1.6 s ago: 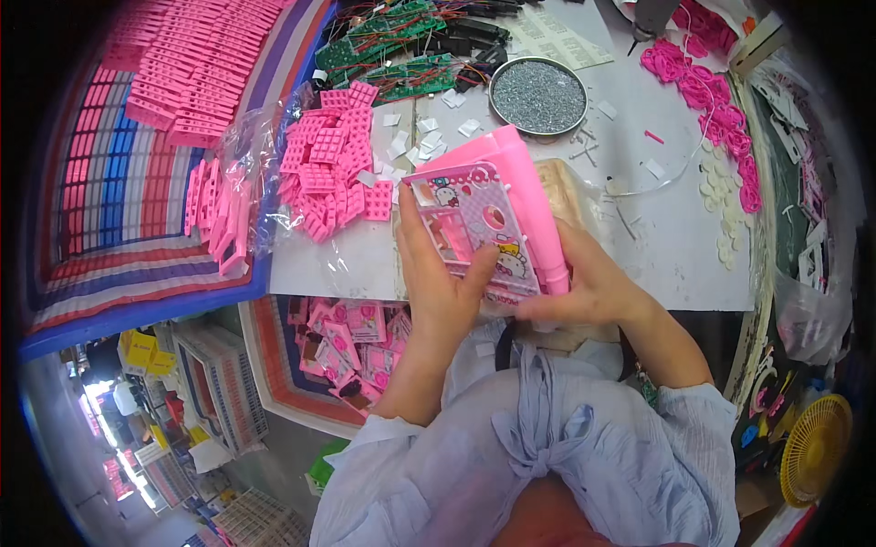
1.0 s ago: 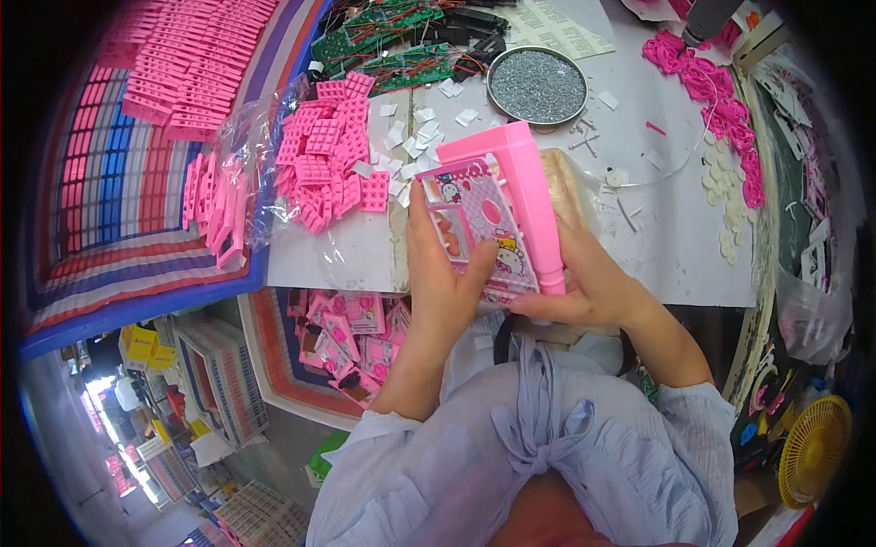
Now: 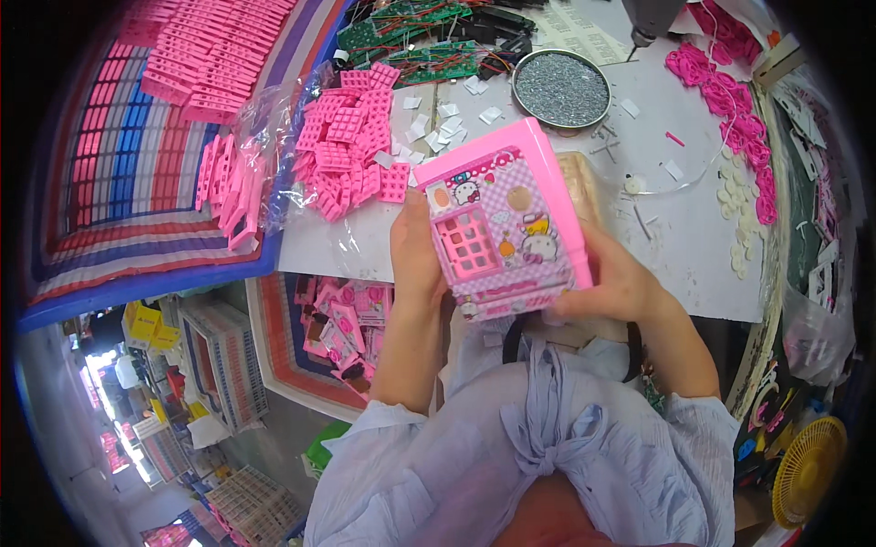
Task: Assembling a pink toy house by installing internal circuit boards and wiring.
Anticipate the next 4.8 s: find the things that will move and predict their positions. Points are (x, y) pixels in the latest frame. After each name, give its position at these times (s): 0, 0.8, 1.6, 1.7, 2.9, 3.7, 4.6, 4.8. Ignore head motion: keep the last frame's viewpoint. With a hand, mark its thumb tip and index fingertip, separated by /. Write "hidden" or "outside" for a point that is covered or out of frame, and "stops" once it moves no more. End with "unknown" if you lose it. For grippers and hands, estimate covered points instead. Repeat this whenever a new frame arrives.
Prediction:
pink plastic toy door panel: (502, 219) (519, 190) (512, 190) (508, 188) (537, 226) (544, 224) (535, 224) (535, 224)
Hello Kitty printed faceplate: (497, 235) (514, 205) (507, 206) (503, 204) hidden hidden hidden hidden
left hand: (408, 189)/(446, 182) (413, 165)/(462, 174) (407, 149)/(459, 160) (402, 149)/(454, 158) (509, 235)/(514, 208) (522, 247)/(520, 195) (557, 319)/(550, 319) (571, 328)/(566, 324)
right hand: (550, 295)/(534, 222) (549, 273)/(542, 228) (547, 276)/(538, 232) (542, 274)/(534, 229) (577, 225)/(554, 181) (685, 176)/(688, 152) (576, 297)/(569, 283) (576, 298)/(573, 285)

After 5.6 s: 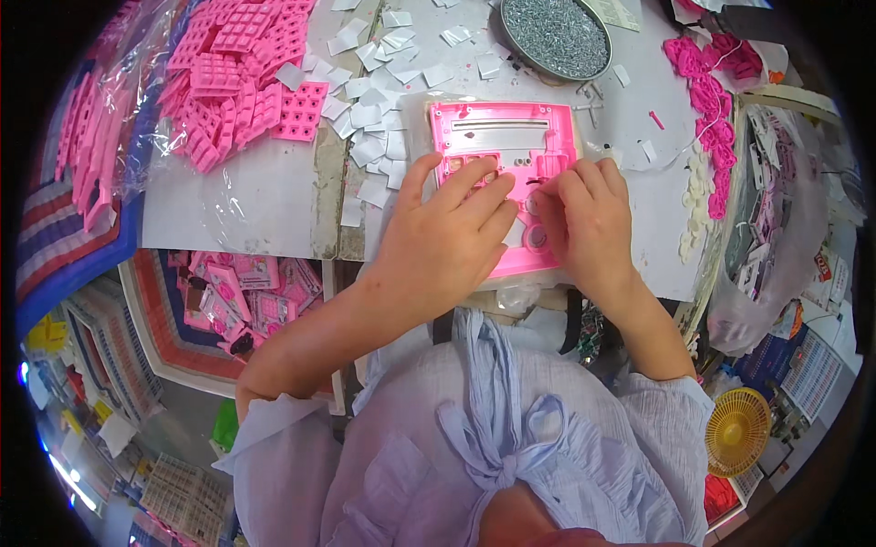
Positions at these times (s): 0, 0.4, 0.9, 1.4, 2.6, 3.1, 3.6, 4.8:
gray electric screwdriver: (760, 25) (760, 25) (760, 25) hidden hidden hidden (702, 69) (738, 241)
left hand: (489, 247)/(508, 208) (522, 169)/(533, 131) (567, 46)/(547, 41) (521, 25)/(511, 24) (494, 238)/(514, 202) (545, 29)/(535, 27) (551, 29)/(530, 28) (521, 239)/(528, 217)

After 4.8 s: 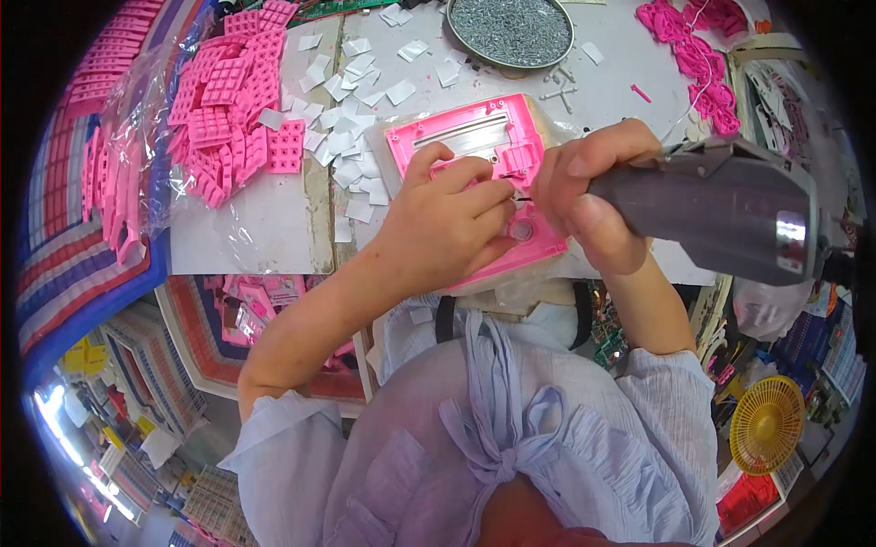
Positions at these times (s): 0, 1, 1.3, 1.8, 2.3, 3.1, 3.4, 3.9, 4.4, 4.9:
gray electric screwdriver: (705, 205) (749, 104) hidden hidden hidden hidden hidden hidden hidden hidden
pink button keypad: hidden (233, 89) (241, 80) (262, 109) (384, 168) (439, 198) hidden hidden hidden hidden
overlapping pink button keypads: hidden hidden (276, 72) (379, 54) (398, 45) stops
left hand: (502, 238)/(503, 215) (234, 71)/(231, 77) (206, 80)/(224, 76) (219, 120)/(247, 92) (347, 145)/(374, 147) (322, 198)/(332, 189) (308, 92)/(312, 88) outside outside outside
right hand: (561, 203)/(578, 163) (686, 91)/(674, 34) (671, 105)/(775, 68) (386, 61)/outside (442, 190)/(398, 170) (462, 194)/(449, 150) (464, 298)/(429, 195) (458, 297)/(427, 198) unknown

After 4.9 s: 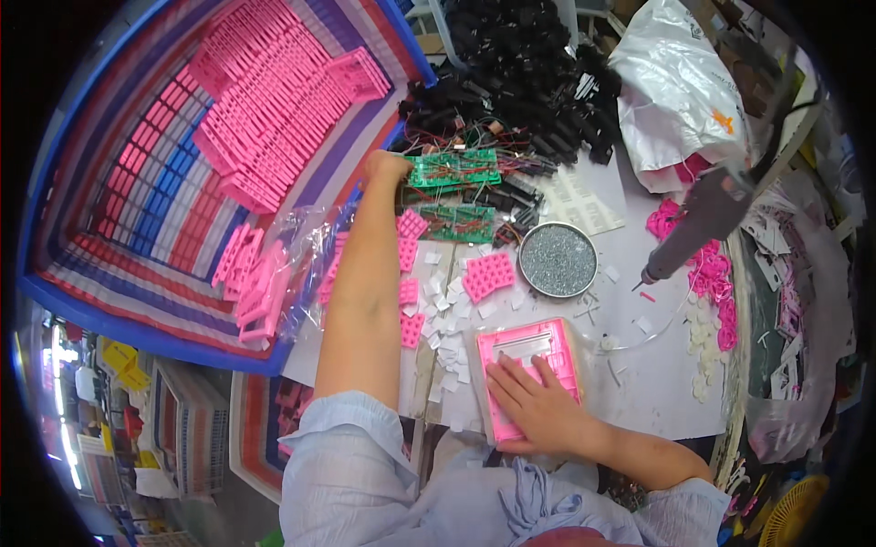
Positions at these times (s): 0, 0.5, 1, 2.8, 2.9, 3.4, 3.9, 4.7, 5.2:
brown-backed circuit board with wires: hidden (427, 189) (469, 311) (486, 400) (498, 414) (537, 470) (517, 387) (510, 375) (505, 377)
left hand: (416, 163)/(399, 162) (423, 212)/(420, 205) (430, 354)/(418, 319) (480, 408)/(494, 388) (490, 427)/(499, 415) (508, 479)/(528, 465) (499, 465)/(498, 413) (507, 449)/(512, 401) (552, 265)/(550, 263)
right hand: (507, 443)/(501, 379) (519, 371)/(507, 324) (505, 295)/(500, 290) (575, 394)/(569, 393) (631, 423)/(625, 425) (543, 508)/(516, 441) (520, 385)/(516, 364) (529, 411)/(518, 379) (688, 209)/(664, 188)

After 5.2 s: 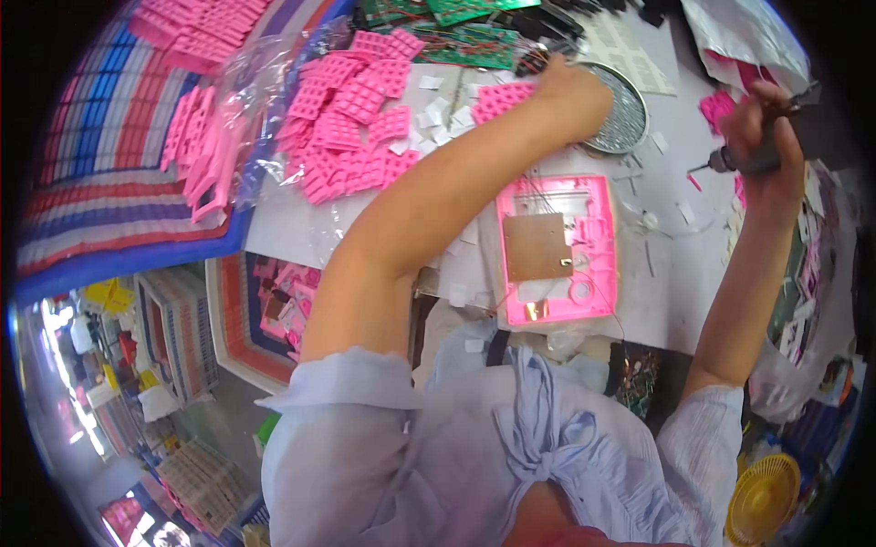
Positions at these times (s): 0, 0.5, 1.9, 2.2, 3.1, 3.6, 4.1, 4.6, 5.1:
gray electric screwdriver: (794, 144) (772, 188) (724, 241) (696, 221) (722, 274) (681, 288) (660, 309) (701, 291) (650, 224)
left hand: (589, 112)/(586, 109) (620, 220)/(617, 205) (579, 122)/(552, 127) (540, 275)/(527, 267) (558, 276)/(553, 263) (582, 97)/(577, 97) (566, 175)/(557, 163) (520, 284)/(519, 263) (508, 306)/(500, 293)
right hand: (789, 117)/(761, 77) (761, 176)/(741, 114) (636, 238)/(647, 192) (594, 222)/(609, 189) (663, 293)/(652, 233) (580, 290)/(594, 256) (542, 305)/(558, 287) (571, 311)/(578, 258) (493, 236)/(521, 220)

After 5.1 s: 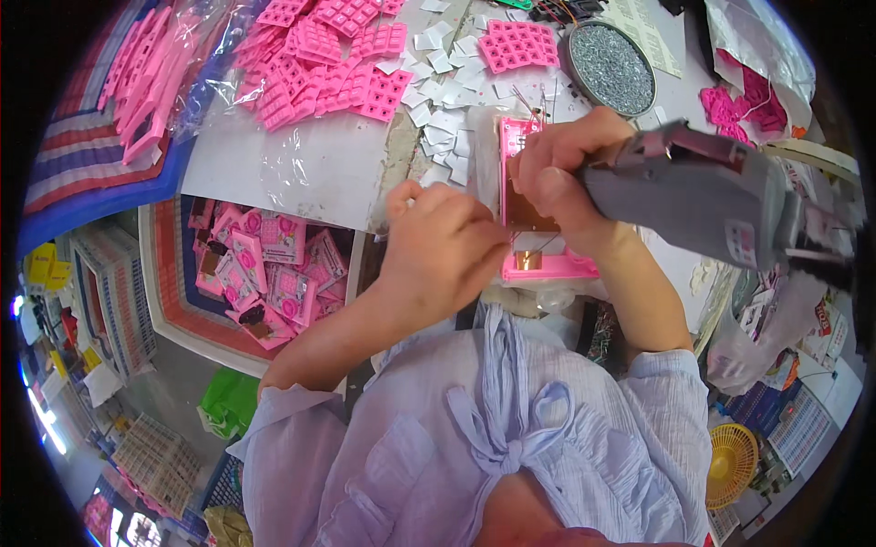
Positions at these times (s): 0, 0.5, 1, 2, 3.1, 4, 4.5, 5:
gray electric screwdriver: (677, 191) (786, 102) (786, 102) (786, 102) (786, 102) (786, 102) hidden hidden
left hand: (502, 257)/(496, 242) (494, 255)/(482, 250) (514, 245)/(519, 235) (518, 233)/(525, 225) (530, 229)/(534, 227) (518, 238)/(537, 219) (477, 271)/(473, 264) (528, 204)/(528, 215)
right hand: (523, 173)/(555, 160) (555, 244)/(544, 218) (557, 229)/(564, 224) (564, 224)/(567, 224) (555, 236)/(561, 219) (542, 264)/(537, 248) (538, 277)/(528, 242) (539, 286)/(529, 252)

